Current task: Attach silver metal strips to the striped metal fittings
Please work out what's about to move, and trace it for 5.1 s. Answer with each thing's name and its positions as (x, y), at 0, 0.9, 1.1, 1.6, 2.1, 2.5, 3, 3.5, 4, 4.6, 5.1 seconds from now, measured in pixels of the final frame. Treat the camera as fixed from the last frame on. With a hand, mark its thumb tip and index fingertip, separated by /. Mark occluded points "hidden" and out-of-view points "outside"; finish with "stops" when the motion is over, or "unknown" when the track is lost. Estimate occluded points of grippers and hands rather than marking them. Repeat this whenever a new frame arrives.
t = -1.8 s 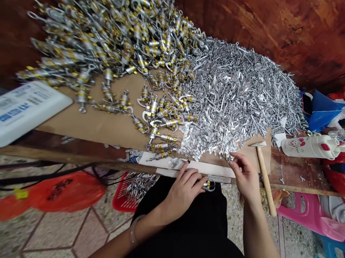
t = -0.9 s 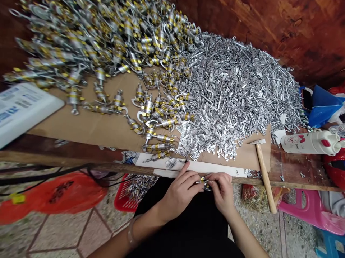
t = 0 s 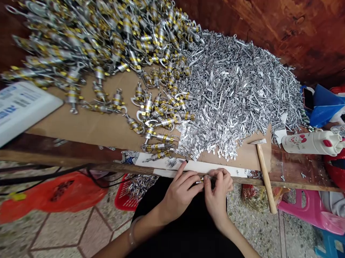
wooden-handled hammer: (265, 173) (233, 210) (235, 209) (273, 180) (272, 177) stops
yellow-striped metal hook fitting: (159, 154) (159, 154) (159, 154) (159, 154) (175, 164) (200, 182) (199, 180) (203, 186) (202, 191) (202, 186) (202, 182)
small silver metal strip: hidden hidden hidden hidden hidden hidden (216, 154) (212, 179) (208, 187) hidden hidden
left hand: (200, 185)/(205, 187) (203, 186)/(205, 186) (203, 186)/(206, 185) (152, 197)/(156, 193) (174, 169)/(181, 167) (199, 185)/(206, 178) (198, 183)/(205, 175) (201, 184)/(204, 185) (204, 189)/(205, 192) (199, 185)/(205, 178) (200, 185)/(205, 185)
right hand: (207, 176)/(208, 177) (223, 201)/(216, 188) (220, 195)/(213, 183) (265, 156)/(267, 153) (222, 157)/(222, 156) (219, 155)/(218, 154) (218, 156)/(216, 158) (211, 188)/(210, 181) (213, 190)/(209, 186) (210, 176)/(209, 178) (209, 177)/(205, 179)

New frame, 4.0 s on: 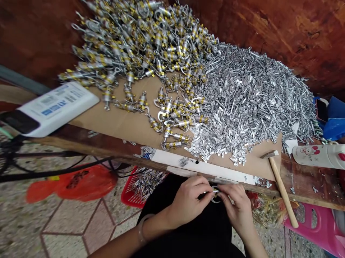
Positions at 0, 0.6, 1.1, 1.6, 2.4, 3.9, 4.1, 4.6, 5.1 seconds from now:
wooden-handled hammer: (281, 186) (281, 186) (281, 186) (281, 186) (281, 186) (271, 190) (253, 217) (242, 219) (281, 188)
yellow-striped metal hook fitting: (210, 193) (210, 188) stops
left hand: (212, 190)/(214, 195) (207, 187)/(213, 181) (209, 187)/(213, 187) (208, 187)/(213, 188) (208, 187)/(214, 186) (208, 187)/(215, 183) (209, 187)/(213, 185) (209, 187)/(210, 187) (207, 187)/(214, 189)
right hand: (221, 193)/(217, 189) (218, 179)/(216, 181) (216, 180)/(212, 182) (233, 158)/(231, 160) (216, 180)/(214, 182) (270, 167)/(266, 165) (237, 197)/(233, 183) (224, 194)/(218, 184) (271, 157)/(268, 154)

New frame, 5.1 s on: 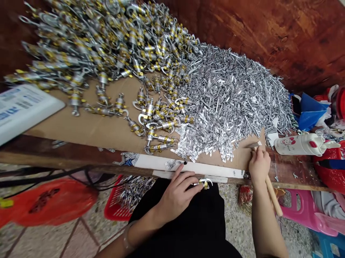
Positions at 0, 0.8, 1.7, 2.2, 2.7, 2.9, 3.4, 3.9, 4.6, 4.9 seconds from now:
wooden-handled hammer: (266, 178) (262, 168) (262, 168) (262, 168) (262, 168) (262, 168) (263, 169) (234, 206) (269, 178) (264, 172)
left hand: (197, 186)/(204, 187) (195, 181)/(202, 173) (198, 187)/(202, 188) (198, 185)/(203, 178) (198, 185)/(200, 185) stops
right hand: (257, 150)/(255, 148) (210, 184)/(206, 184) (206, 186)/(204, 190) (203, 165)/(201, 162) (206, 181)/(198, 177) (203, 177)/(202, 179) (248, 147)/(254, 146) (219, 194)/(213, 182) (256, 152)/(257, 149) (207, 152)/(205, 154)

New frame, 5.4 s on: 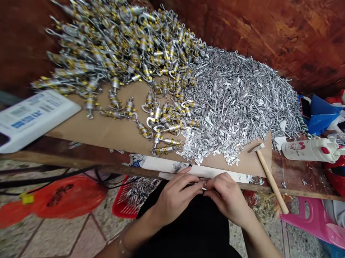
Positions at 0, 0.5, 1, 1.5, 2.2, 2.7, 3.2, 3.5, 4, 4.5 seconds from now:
wooden-handled hammer: (270, 178) (270, 178) (270, 178) (270, 178) (270, 178) (269, 177) (238, 212) (248, 197) (274, 180) (275, 182)
yellow-striped metal hook fitting: (165, 149) (165, 149) (165, 149) (165, 149) (165, 149) (165, 149) (165, 149) (165, 149) (165, 149) (172, 152)
left hand: (199, 187)/(206, 185) (202, 185)/(204, 190) (204, 193)/(208, 185) (205, 190)/(208, 183) (203, 189)/(205, 188) (204, 189)/(205, 187) (204, 190)/(205, 188) (203, 191)/(205, 190) (146, 189)/(151, 185) (170, 154)/(175, 144)
right hand: (207, 192)/(205, 193) (214, 189)/(208, 187) (211, 183)/(210, 187) (216, 152)/(215, 155) (209, 182)/(208, 184) (257, 155)/(257, 156) (222, 192)/(215, 185) (236, 176)/(231, 173) (261, 154)/(263, 152) (237, 162)/(233, 158)

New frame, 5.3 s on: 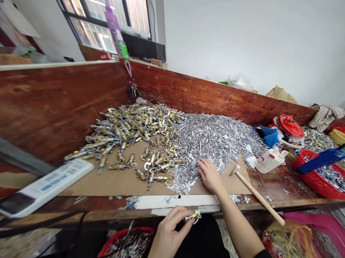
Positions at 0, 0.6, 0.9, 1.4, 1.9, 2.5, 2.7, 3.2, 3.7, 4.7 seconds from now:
wooden-handled hammer: (257, 193) (257, 193) (257, 193) (257, 193) (257, 193) (257, 193) (257, 193) (257, 193) (257, 193) (243, 219)
yellow-striped metal hook fitting: (192, 216) (197, 227) (196, 235) (193, 250) (194, 254) (193, 248) (194, 232) (194, 216) stops
left hand: (192, 219)/(194, 217) (196, 232)/(200, 229) (193, 238)/(199, 236) (193, 254)/(199, 239) (198, 252)/(200, 253) (195, 245)/(197, 248) (194, 232)/(197, 226) (191, 217)/(196, 209) (191, 218)/(194, 216) (190, 216)/(194, 216)
right hand: (200, 170)/(196, 163) (205, 184)/(204, 186) (206, 184)/(205, 186) (202, 252)/outside (207, 250)/(204, 255) (201, 239)/(200, 247) (201, 220)/(199, 227) (201, 194)/(203, 195) (201, 196)/(198, 200) (221, 199)/(219, 201)

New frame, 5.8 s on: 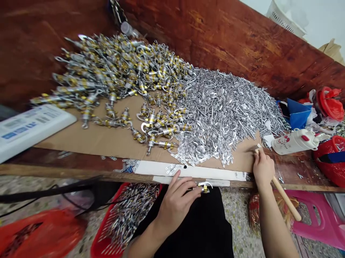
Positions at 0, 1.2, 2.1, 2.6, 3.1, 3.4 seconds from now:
wooden-handled hammer: (275, 181) (269, 167) stops
yellow-striped metal hook fitting: (201, 188) (203, 196) (202, 198) (199, 197) (201, 194) (202, 188)
small silver metal strip: hidden (222, 182) (207, 195) (204, 194) hidden hidden
left hand: (197, 190)/(202, 190) (200, 200)/(206, 193) (200, 196)/(203, 200) (198, 194)/(201, 198) (198, 193)/(202, 190) (197, 189)/(205, 182)
right hand: (258, 152)/(257, 151) (228, 182)/(222, 183) (214, 198)/(208, 198) (210, 192)/(206, 197) (209, 188)/(205, 193) (208, 178)/(207, 179)

